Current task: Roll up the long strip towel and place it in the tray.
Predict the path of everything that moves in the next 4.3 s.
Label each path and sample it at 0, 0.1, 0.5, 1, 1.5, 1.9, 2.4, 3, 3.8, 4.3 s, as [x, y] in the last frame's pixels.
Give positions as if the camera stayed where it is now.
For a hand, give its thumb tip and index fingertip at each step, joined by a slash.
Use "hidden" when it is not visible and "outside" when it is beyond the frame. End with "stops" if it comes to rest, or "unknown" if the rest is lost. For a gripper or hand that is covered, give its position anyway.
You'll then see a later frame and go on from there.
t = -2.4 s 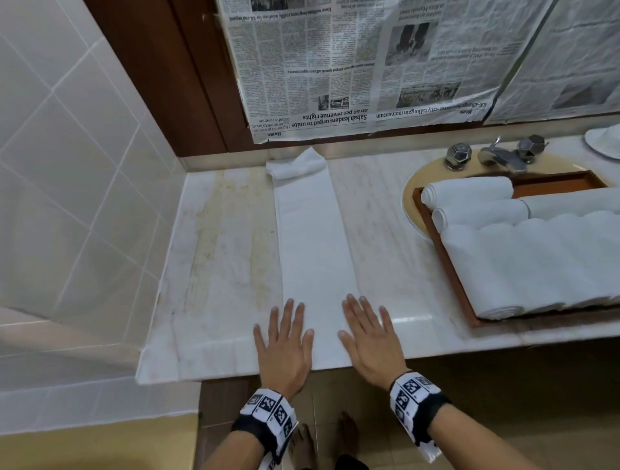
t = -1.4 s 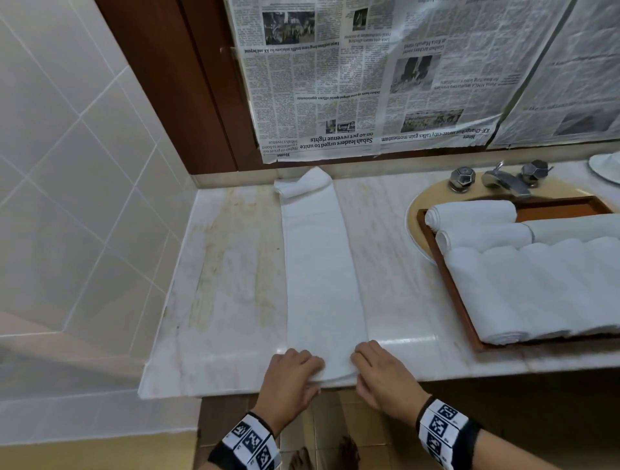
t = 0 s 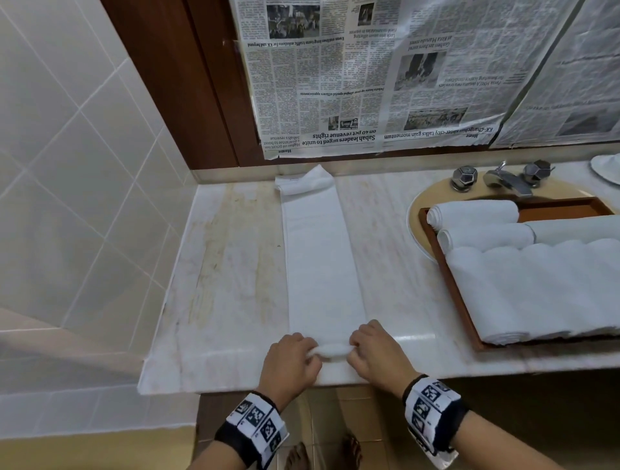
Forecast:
white towel: [322, 271] [321, 272] [321, 272] [321, 269] [321, 271] [319, 265] [316, 265] [316, 259] [322, 267] [323, 271]
left hand: [317, 359]/[319, 352] [315, 347]/[316, 341] [305, 334]/[304, 334] [317, 360]/[317, 348] [313, 330]/[304, 329] [320, 344]/[314, 329] [302, 322]/[290, 318] [320, 334]/[311, 307] [321, 336]/[317, 313] [324, 319]/[316, 309]
right hand: [353, 352]/[356, 354] [351, 343]/[353, 345] [351, 328]/[352, 330] [357, 367]/[355, 355] [352, 355]/[350, 342] [345, 328]/[345, 325] [334, 342]/[340, 323] [336, 323]/[334, 318] [345, 320]/[349, 314] [334, 313]/[346, 311]

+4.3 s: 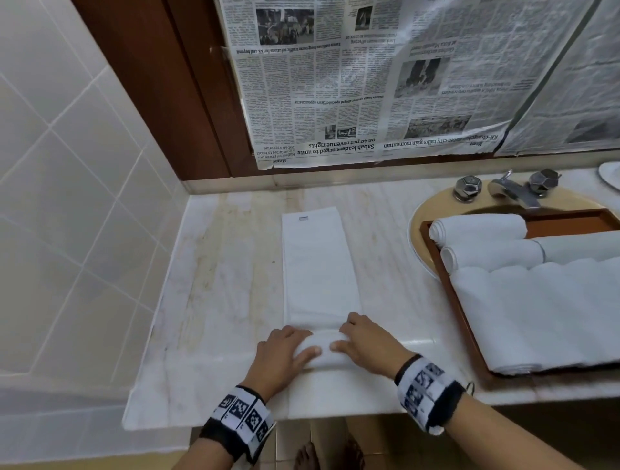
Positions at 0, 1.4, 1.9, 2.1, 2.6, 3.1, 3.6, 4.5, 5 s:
white towel: [320, 293] [322, 310] [320, 318] [319, 322] [318, 328] [321, 332] [326, 346] [324, 340] [360, 346]
left hand: [321, 349]/[312, 333] [328, 363]/[315, 326] [331, 369]/[319, 333] [331, 351]/[317, 344] [328, 345]/[317, 337] [328, 350]/[318, 334] [328, 356]/[321, 344] [332, 344]/[321, 314] [360, 370]/[349, 343]
right hand: [331, 339]/[344, 335] [327, 357]/[334, 336] [337, 360]/[340, 338] [339, 364]/[344, 330] [337, 370]/[341, 327] [348, 379]/[343, 332] [359, 385]/[351, 337] [344, 353]/[349, 316] [388, 361]/[388, 333]

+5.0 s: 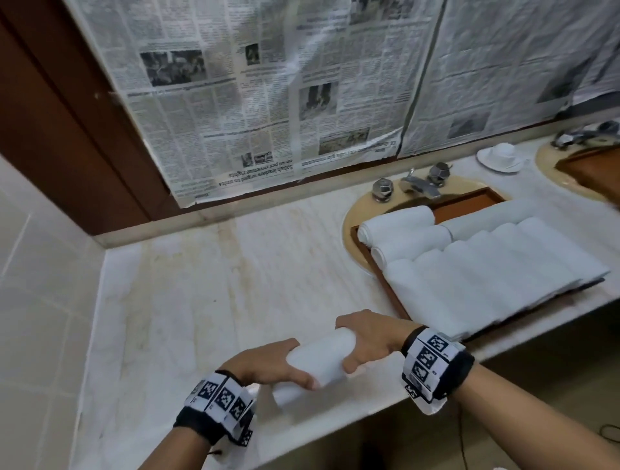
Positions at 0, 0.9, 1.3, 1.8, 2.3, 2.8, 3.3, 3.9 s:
white towel: [316, 362] [500, 204] [475, 192] [462, 199] [459, 201] [457, 204] [459, 201] [479, 198]
left hand: [319, 387]/[306, 362] [500, 210]/[474, 208] [474, 195]/[448, 201] [456, 203]/[435, 211] [449, 216]/[436, 207] [447, 217]/[435, 205] [451, 212]/[426, 198] [453, 252]/[420, 234]
right hand: [344, 369]/[339, 342] [521, 214]/[495, 192] [491, 196]/[476, 180] [477, 200]/[462, 187] [476, 204]/[465, 193] [471, 207]/[458, 194] [473, 209]/[469, 184] [540, 228]/[539, 202]

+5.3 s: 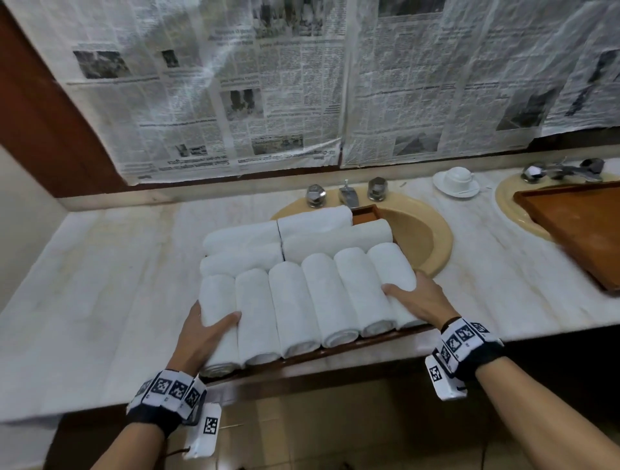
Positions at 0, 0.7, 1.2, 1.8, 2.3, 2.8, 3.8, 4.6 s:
white towel: [315, 221] [167, 235] [156, 231] [164, 223] [159, 225] [159, 225] [135, 225] [91, 237]
wooden tray with rolled towels: [305, 286] [167, 298] [159, 290] [166, 283] [160, 283] [161, 281] [146, 283] [125, 294]
left hand: [240, 314]/[217, 299] [52, 324]/[50, 306] [54, 306]/[52, 293] [72, 297]/[70, 292] [69, 298]/[52, 288] [95, 308]/[79, 284] [75, 326]/[40, 310] [22, 355]/[3, 357]
right hand: [382, 286]/[403, 276] [223, 306]/[257, 296] [201, 295]/[233, 291] [207, 283]/[242, 282] [199, 283]/[237, 268] [172, 295]/[209, 269] [188, 288]/[229, 260] [198, 265]/[225, 244]

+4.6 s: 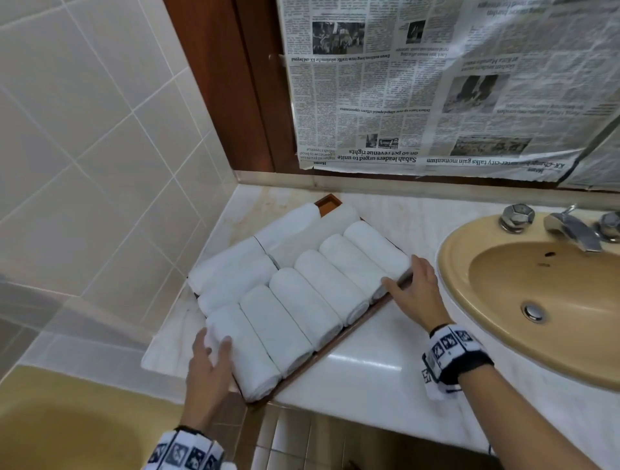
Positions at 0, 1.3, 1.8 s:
white towel: [288, 226] [233, 228] [218, 218]
wooden tray with rolled towels: [295, 286] [268, 278] [257, 261]
left hand: [229, 336]/[208, 327] [244, 358]/[215, 344] [250, 333]/[205, 325]
right hand: [385, 280]/[410, 260] [312, 314]/[335, 279] [303, 298]/[311, 267]

